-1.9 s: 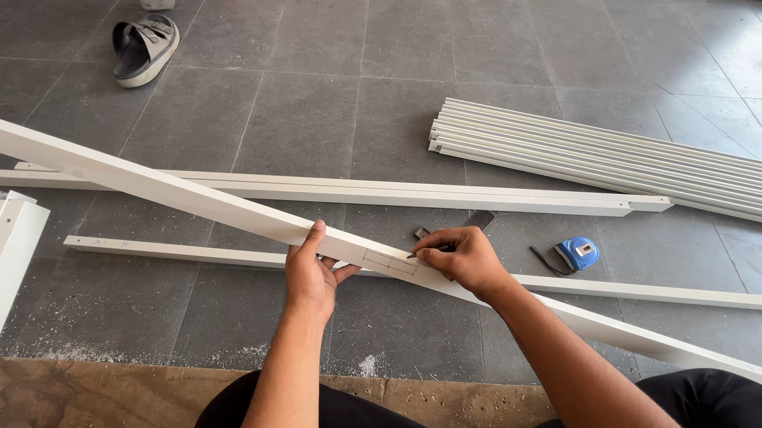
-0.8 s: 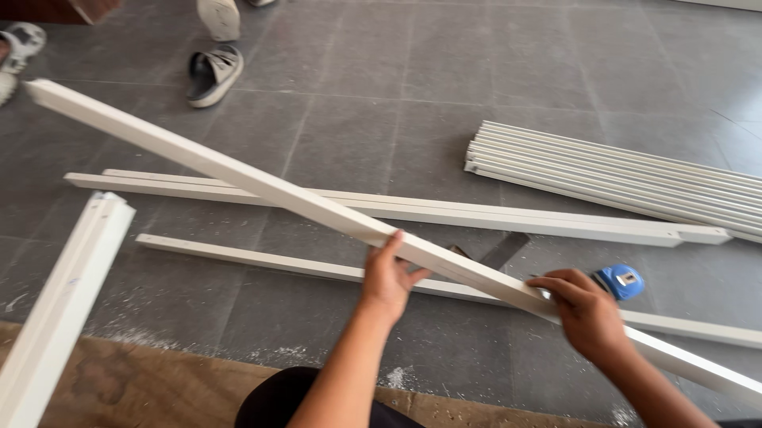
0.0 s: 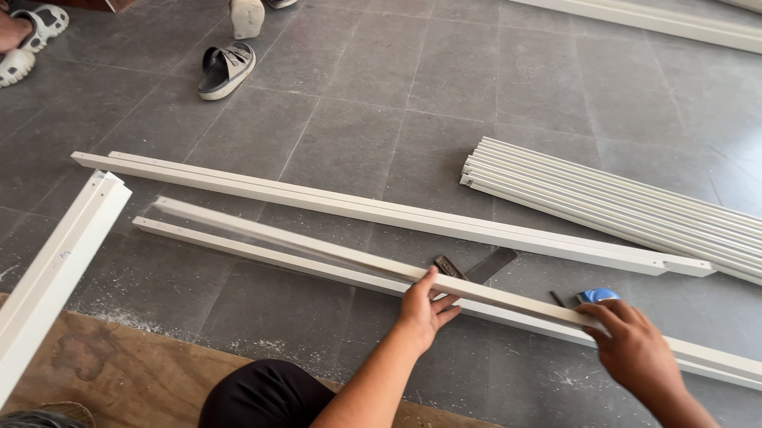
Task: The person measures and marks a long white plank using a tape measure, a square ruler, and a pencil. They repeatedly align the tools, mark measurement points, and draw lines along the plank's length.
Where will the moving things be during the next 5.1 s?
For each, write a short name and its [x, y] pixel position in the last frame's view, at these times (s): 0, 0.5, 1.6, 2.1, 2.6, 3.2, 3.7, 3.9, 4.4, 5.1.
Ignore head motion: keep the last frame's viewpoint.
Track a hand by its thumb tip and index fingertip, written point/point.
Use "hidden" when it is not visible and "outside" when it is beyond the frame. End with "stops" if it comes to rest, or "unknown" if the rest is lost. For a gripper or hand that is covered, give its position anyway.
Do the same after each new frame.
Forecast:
long white plank: [479, 292] [449, 314] [453, 313] [451, 310] [453, 310] [452, 310] [451, 310] [450, 310] [452, 310] [481, 282]
long white plank: [474, 309] [474, 309] [485, 295] [478, 292] [479, 293] [474, 293] [471, 293] [468, 294] [467, 295] [489, 272]
small pencil: [551, 303] [547, 316] [524, 314] [512, 309] [510, 311] [509, 315] [507, 314] [508, 314] [509, 313] [573, 293]
left hand: [432, 270]/[444, 276] [402, 294]/[415, 306] [431, 314]/[423, 280] [411, 303]/[425, 280] [434, 313]/[430, 283] [428, 310]/[432, 285] [429, 312]/[432, 284] [430, 313]/[432, 286] [431, 314]/[431, 286] [449, 277]/[448, 258]
right hand: [588, 328]/[580, 309] [546, 340]/[541, 321] [527, 334]/[518, 318] [512, 326]/[509, 315] [517, 326]/[506, 316] [517, 326]/[503, 316] [514, 326]/[502, 316] [514, 328]/[503, 317] [512, 327]/[505, 316] [575, 323]/[582, 296]

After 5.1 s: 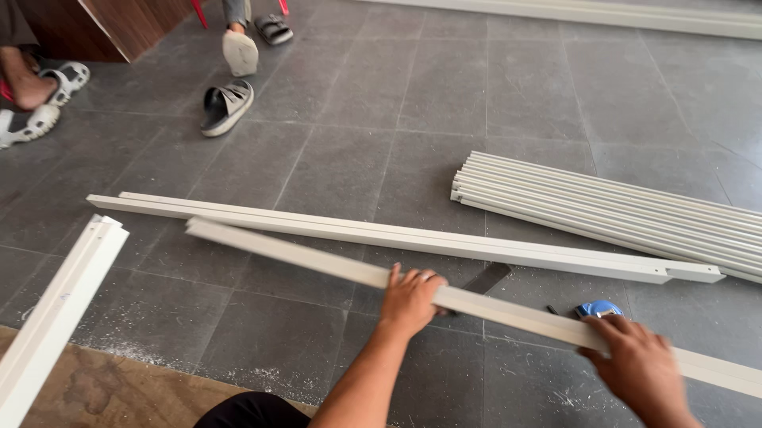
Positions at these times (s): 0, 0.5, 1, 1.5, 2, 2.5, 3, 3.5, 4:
long white plank: [482, 308] [499, 214] [92, 318] outside outside outside [123, 296] stops
long white plank: [482, 300] [497, 202] [80, 302] outside outside outside [112, 288] hidden hidden
long white plank: [369, 238] [369, 238] [369, 238] [369, 238] [369, 238] [369, 238] [369, 238] [374, 230] [406, 313]
long white plank: [405, 232] [405, 232] [405, 232] [405, 232] [405, 232] [405, 232] [405, 232] [407, 228] [448, 312]
small pencil: [577, 316] [437, 356] [248, 409] outside [235, 371] [410, 295] [531, 244] [516, 230] [573, 325]
left hand: [445, 306]/[443, 285] [459, 227]/[446, 183] outside outside unknown

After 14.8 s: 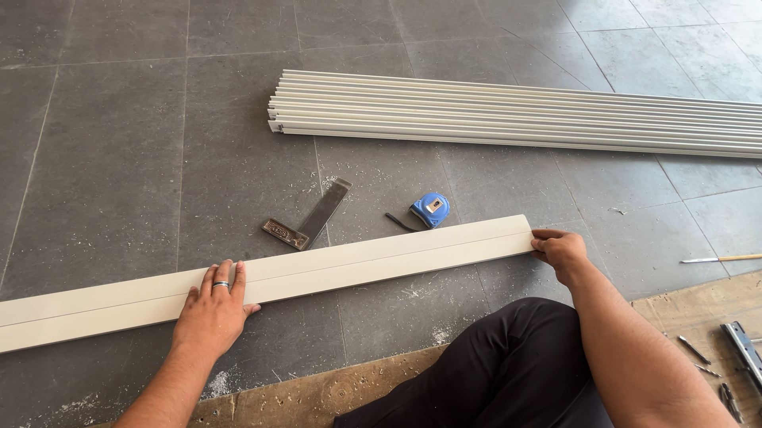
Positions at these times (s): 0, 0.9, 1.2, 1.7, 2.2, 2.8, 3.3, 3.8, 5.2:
blue tape measure: [431, 209] [427, 207] [364, 217] [266, 315] [275, 336] [357, 303] [287, 305] [395, 278] hidden
small pencil: hidden [446, 183] hidden hidden hidden [362, 260] [386, 254] [405, 249] hidden
right hand: [535, 240]/[533, 234] [424, 218]/[438, 184] [375, 236]/[372, 187] [283, 322]/[267, 273] [296, 340]/[288, 303] [369, 299]/[364, 273] [294, 305]/[306, 286] [408, 266]/[411, 257] [192, 301]/[207, 298]

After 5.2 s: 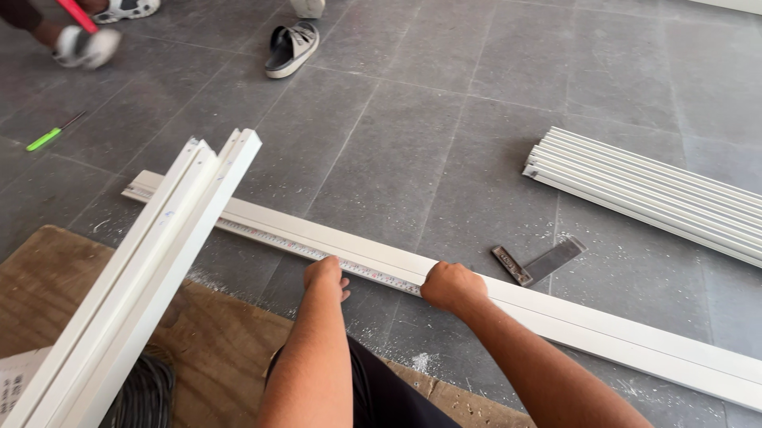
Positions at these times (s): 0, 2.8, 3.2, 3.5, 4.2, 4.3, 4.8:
left hand: [334, 258]/[337, 266] [439, 290]/[416, 266] [758, 394]/outside outside outside stops
right hand: [434, 287]/[439, 290] outside outside outside outside outside outside

